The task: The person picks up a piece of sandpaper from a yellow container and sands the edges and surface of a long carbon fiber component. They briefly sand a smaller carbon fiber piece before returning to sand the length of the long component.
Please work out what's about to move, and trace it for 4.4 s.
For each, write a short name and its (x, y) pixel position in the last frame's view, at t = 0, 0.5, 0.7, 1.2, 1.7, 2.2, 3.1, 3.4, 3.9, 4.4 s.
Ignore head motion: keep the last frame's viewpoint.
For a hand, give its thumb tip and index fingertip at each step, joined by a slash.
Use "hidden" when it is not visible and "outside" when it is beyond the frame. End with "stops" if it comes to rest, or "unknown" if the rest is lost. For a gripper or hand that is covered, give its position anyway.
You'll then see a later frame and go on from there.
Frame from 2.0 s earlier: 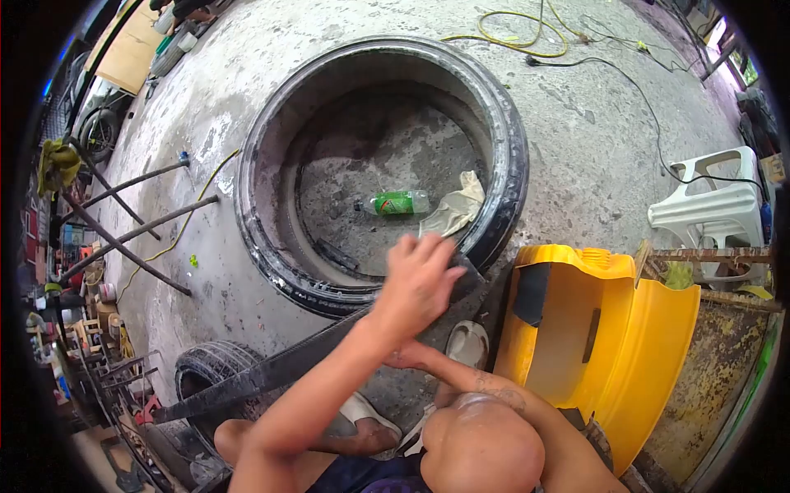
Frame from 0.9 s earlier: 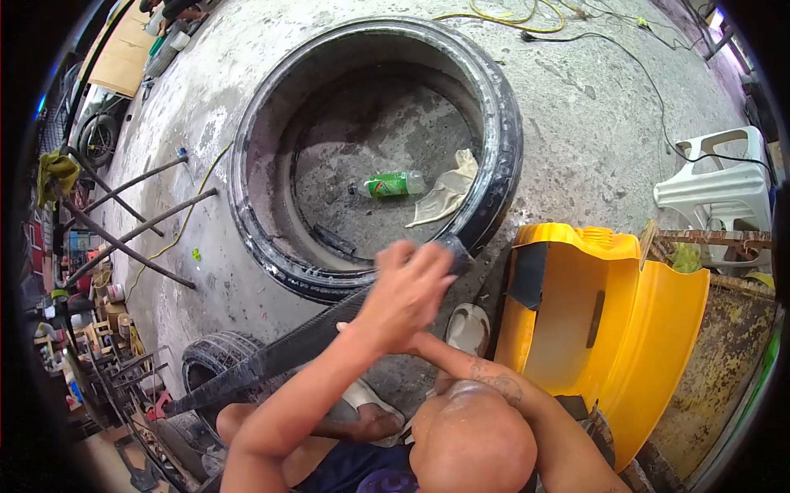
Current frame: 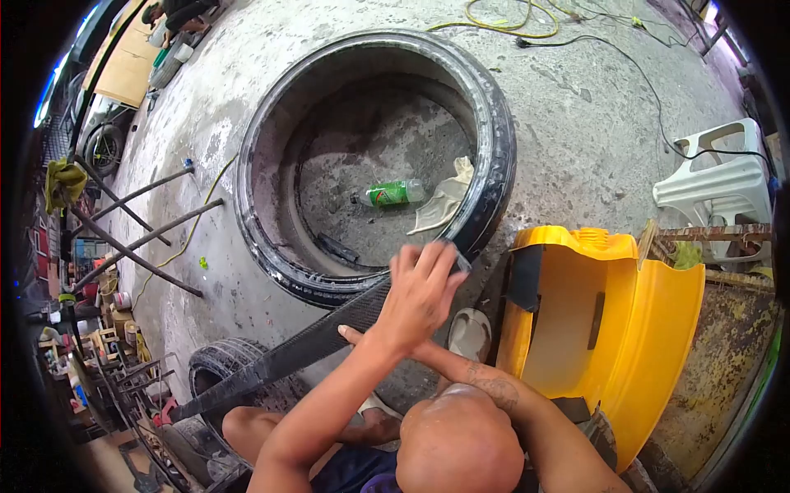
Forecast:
long carbon fiber strip: (302, 349) (298, 350) (285, 358) (266, 374) (280, 358) (291, 352) (282, 356) (282, 357) (285, 356) (293, 353)
black sandpaper piece: (439, 253) (434, 213) (334, 260) (325, 339) (334, 325) (351, 303) (351, 319) hidden hidden hidden
left hand: (460, 276)/(456, 252) (446, 219)/(433, 200) (351, 257)/(337, 246) (341, 341)/(323, 326) (346, 338)/(337, 319) (373, 323)/(366, 303) (369, 321)/(359, 323) (324, 345)/(319, 349) (388, 318)/(379, 319) (407, 310)/(394, 309)
right hand: (352, 343)/(349, 325) (347, 342)/(344, 329) (346, 339)/(356, 347) (486, 266)/(476, 240) (443, 250)/(434, 232) (445, 247)/(430, 238) (455, 244)/(434, 235) stops

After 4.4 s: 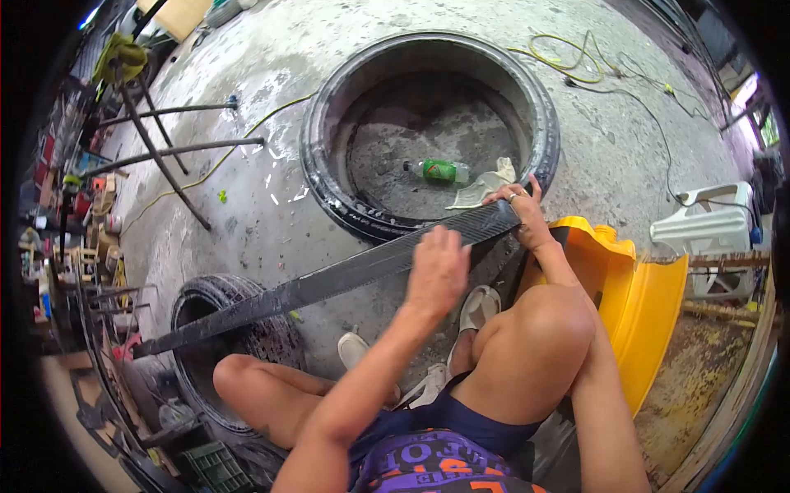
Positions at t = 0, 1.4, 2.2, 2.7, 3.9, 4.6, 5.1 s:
long carbon fiber strip: (327, 282) (325, 282) (315, 287) (322, 284) (320, 283) (328, 280) (292, 294)
black sandpaper piece: hidden (405, 263) (402, 255) (419, 253) (498, 211) hidden hidden
left hand: (468, 247)/(457, 245) (409, 278)/(407, 262) (410, 274)/(408, 259) (427, 270)/(424, 260) (489, 215)/(484, 204) (452, 217)/(448, 213) (366, 247)/(364, 244)
right hand: (503, 210)/(491, 198) (505, 210)/(491, 197) (502, 216)/(490, 196) (504, 212)/(490, 202) (501, 204)/(493, 197) (498, 212)/(490, 200) (519, 195)/(510, 189)

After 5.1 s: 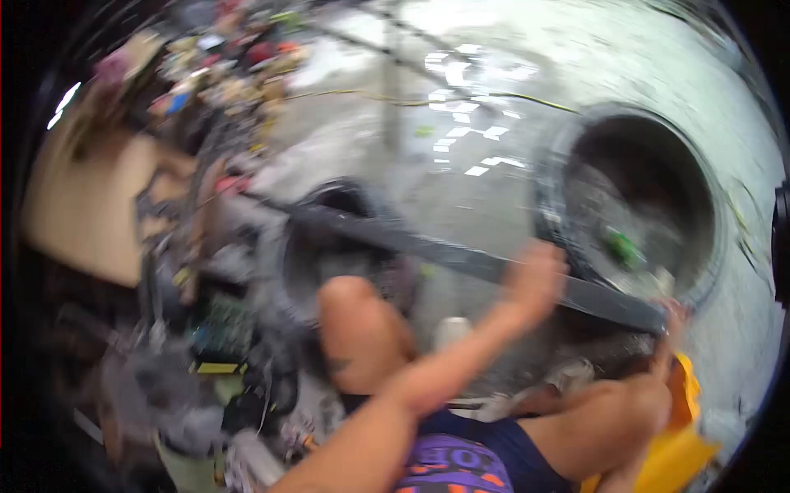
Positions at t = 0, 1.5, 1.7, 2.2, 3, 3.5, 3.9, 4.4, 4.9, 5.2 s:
long carbon fiber strip: (442, 254) (337, 237) (346, 232) (339, 231) (342, 230) (364, 237) (357, 235) (383, 244) (328, 243) (328, 243)
black sandpaper piece: hidden hidden hidden hidden hidden hidden hidden (471, 222) (574, 251) (626, 258)
left hand: (553, 268)/(551, 264) (429, 240)/(417, 225) (429, 240)/(421, 225) (429, 235)/(419, 222) (433, 232)/(422, 216) (436, 225)/(433, 215) (429, 229)/(416, 220) (480, 226)/(465, 219) (578, 232)/(574, 233) (629, 233)/(623, 238)
right hand: (663, 310)/(659, 300) (407, 256)/(406, 239) (410, 255)/(408, 242) (403, 254)/(406, 242) (399, 261)/(403, 251) (421, 256)/(423, 248) (614, 299)/(606, 291) (637, 399)/(633, 391) (652, 429)/(650, 423) (663, 289)/(644, 300)

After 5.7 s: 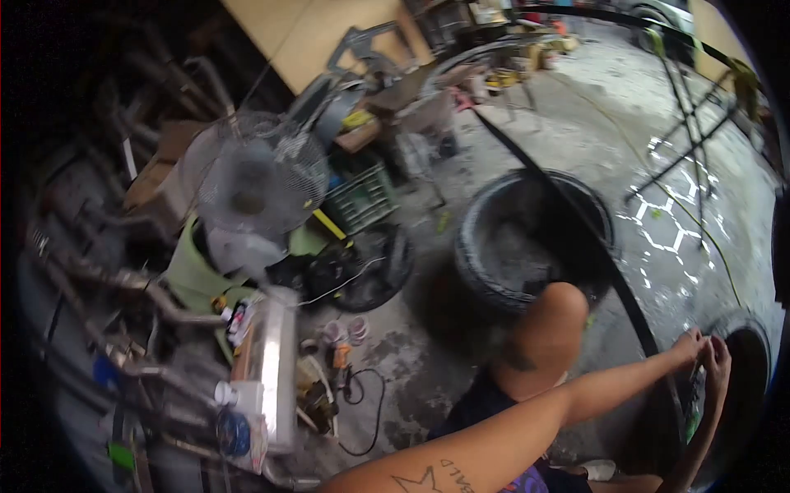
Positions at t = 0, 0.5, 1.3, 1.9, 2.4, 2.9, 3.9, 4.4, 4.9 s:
black sandpaper piece: (705, 344) (679, 356) (669, 342) (670, 347) (681, 355) (682, 361) (667, 364) (673, 357) (677, 344)
small gray sanding block: hidden hidden hidden hidden hidden hidden (673, 326) (660, 341) (667, 328)
left hand: (705, 337)/(698, 339) (680, 337)/(669, 332) (672, 335)/(659, 340) (670, 349)/(674, 323) (672, 340)/(671, 337) (671, 345)/(668, 342) (683, 334)/(682, 325) (679, 317)/(670, 328) (675, 322)/(671, 322)
right hand: (708, 347)/(709, 339) (667, 358)/(671, 349) (662, 358)/(673, 342) (667, 364)/(676, 348) (704, 361)/(700, 351) (693, 370)/(699, 357) (688, 353)/(680, 357) (696, 350)/(686, 357) (667, 363)/(673, 348)

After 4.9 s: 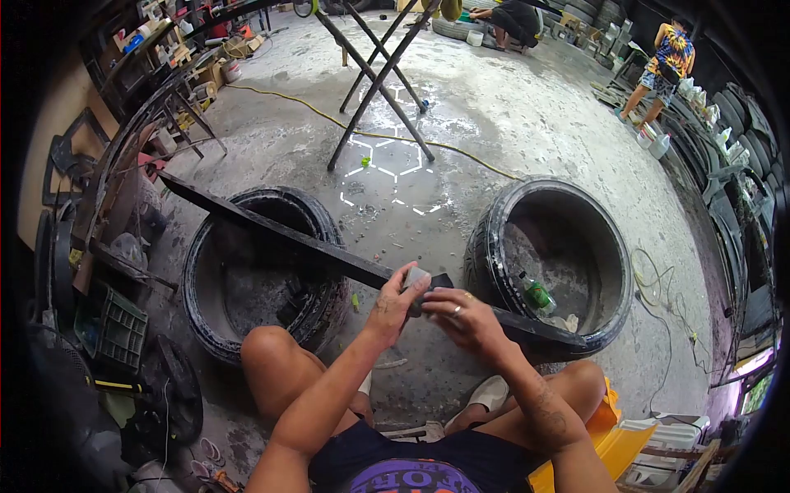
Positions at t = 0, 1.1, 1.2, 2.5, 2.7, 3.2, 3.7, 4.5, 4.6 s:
black sandpaper piece: (437, 290) (434, 305) (433, 310) (434, 307) (432, 308) (432, 293) (439, 295) (436, 306) (433, 302)
left hand: (418, 272)/(418, 267) (422, 288)/(424, 271) (426, 290)/(429, 277) (427, 285)/(425, 263) (429, 289)/(429, 266) (421, 281)/(417, 265) (410, 271)/(414, 265) (433, 287)/(428, 276) (430, 283)/(424, 274)
right hand: (437, 317)/(430, 302) (462, 298)/(460, 293) (456, 305)/(453, 298) (463, 288)/(460, 289) (456, 293)/(456, 286) (449, 297)/(435, 308) (454, 297)/(453, 287) (452, 296)/(449, 298) (449, 300)/(447, 305)

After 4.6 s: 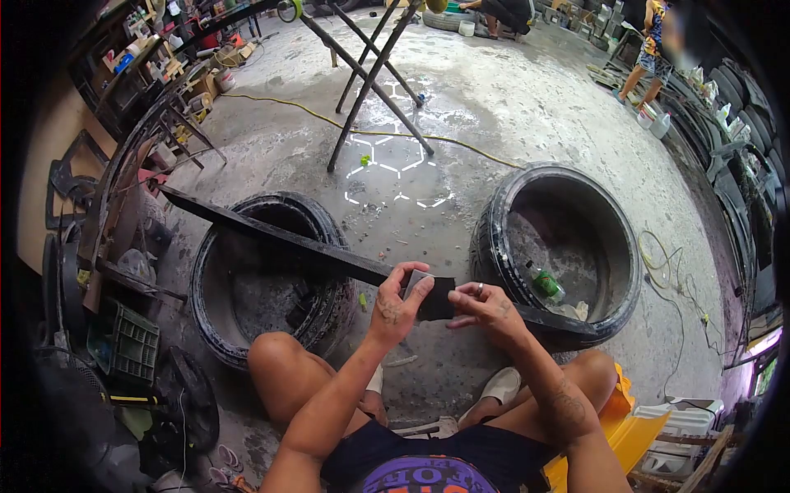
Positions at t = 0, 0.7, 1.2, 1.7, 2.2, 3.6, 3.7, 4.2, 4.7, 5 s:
black sandpaper piece: (436, 298) (432, 309) (436, 301) (435, 299) (437, 298) (454, 297) (457, 304) (446, 310) (442, 266) (443, 264)
left hand: (431, 279)/(425, 270) (426, 282)/(434, 281) (429, 283)/(433, 276) (432, 278)/(441, 279) (428, 275)/(441, 278) (432, 278)/(461, 284) (440, 281)/(465, 296) (437, 298)/(455, 298) (447, 274)/(438, 261) (444, 275)/(434, 262)
right hand: (452, 296)/(450, 301) (451, 315)/(451, 310) (451, 308)/(452, 298) (457, 292)/(455, 290) (459, 289)/(455, 288) (480, 285)/(476, 267) (487, 287)/(486, 258) (457, 293)/(454, 273) (460, 289)/(464, 270) (460, 289)/(463, 259)

